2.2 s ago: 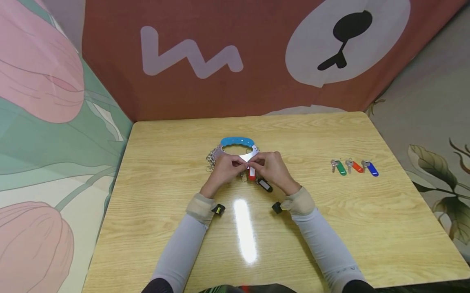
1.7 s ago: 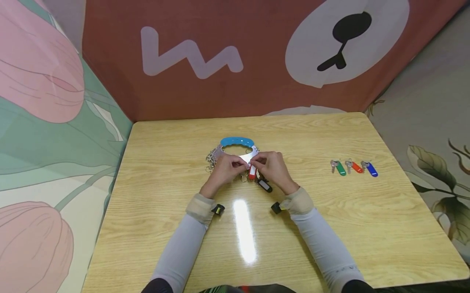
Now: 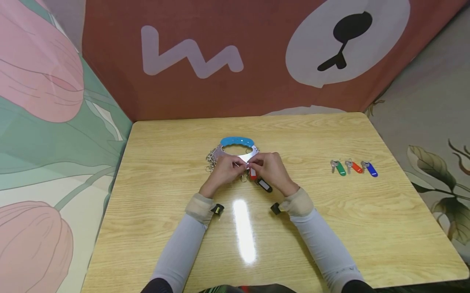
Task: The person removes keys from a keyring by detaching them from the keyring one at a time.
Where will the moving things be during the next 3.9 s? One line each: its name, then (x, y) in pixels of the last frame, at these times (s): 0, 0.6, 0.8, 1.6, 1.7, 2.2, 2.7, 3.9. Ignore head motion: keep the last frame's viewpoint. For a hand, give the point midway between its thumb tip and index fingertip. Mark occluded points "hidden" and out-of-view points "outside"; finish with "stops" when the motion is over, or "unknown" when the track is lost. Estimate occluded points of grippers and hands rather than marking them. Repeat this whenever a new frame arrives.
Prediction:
red key tag with white label: (253, 173) (254, 172) (255, 172) (294, 167) (304, 166) (325, 167) stops
right hand: (250, 165) (253, 162) (255, 161) (294, 157) (304, 156) (323, 159) (321, 158) (259, 180)

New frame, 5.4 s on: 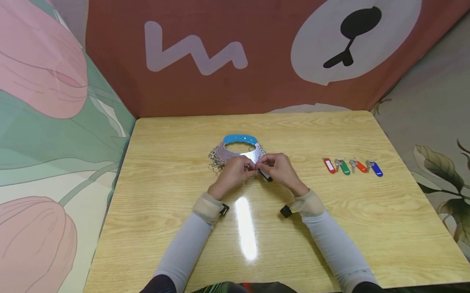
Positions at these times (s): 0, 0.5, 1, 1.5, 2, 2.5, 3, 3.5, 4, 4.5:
key with black tag and white label: (265, 175) (266, 175) (265, 176) (261, 174) (262, 176) (262, 175) (262, 174) (264, 171) (265, 167) (266, 165)
left hand: (259, 173) (258, 170) (255, 165) (255, 164) (256, 163) (256, 164) (255, 164) (258, 165) stops

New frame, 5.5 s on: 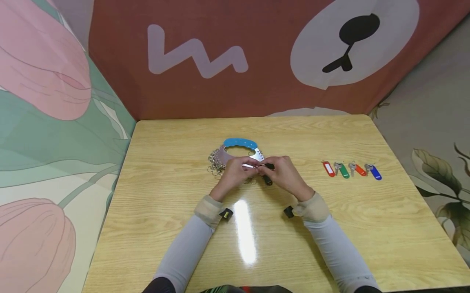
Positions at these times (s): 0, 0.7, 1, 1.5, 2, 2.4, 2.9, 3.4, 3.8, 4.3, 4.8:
key with black tag and white label: (269, 167) (268, 166) (268, 167) (268, 167) (270, 167) (269, 168) (270, 167) (269, 168) (270, 167) (275, 163) (288, 163)
right hand: (259, 169) (260, 168) (259, 169) (260, 169) (261, 169) (261, 172) (261, 170) (260, 172) (260, 171) (265, 164) (279, 164)

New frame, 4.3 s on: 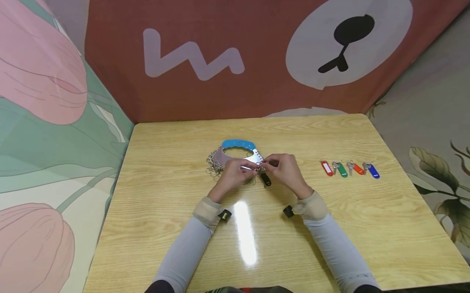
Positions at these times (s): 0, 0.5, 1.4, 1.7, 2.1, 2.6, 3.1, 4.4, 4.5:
key with black tag and white label: (273, 164) (286, 163) (375, 181) (390, 195) (390, 198) stops
black key tag: (266, 179) (266, 179) (266, 179) (266, 179) (266, 179) (266, 179) (266, 179) (267, 170) (267, 170)
right hand: (264, 165) (278, 164) (373, 178) (388, 188) (389, 191) (343, 178) (274, 176) (263, 169) (263, 168)

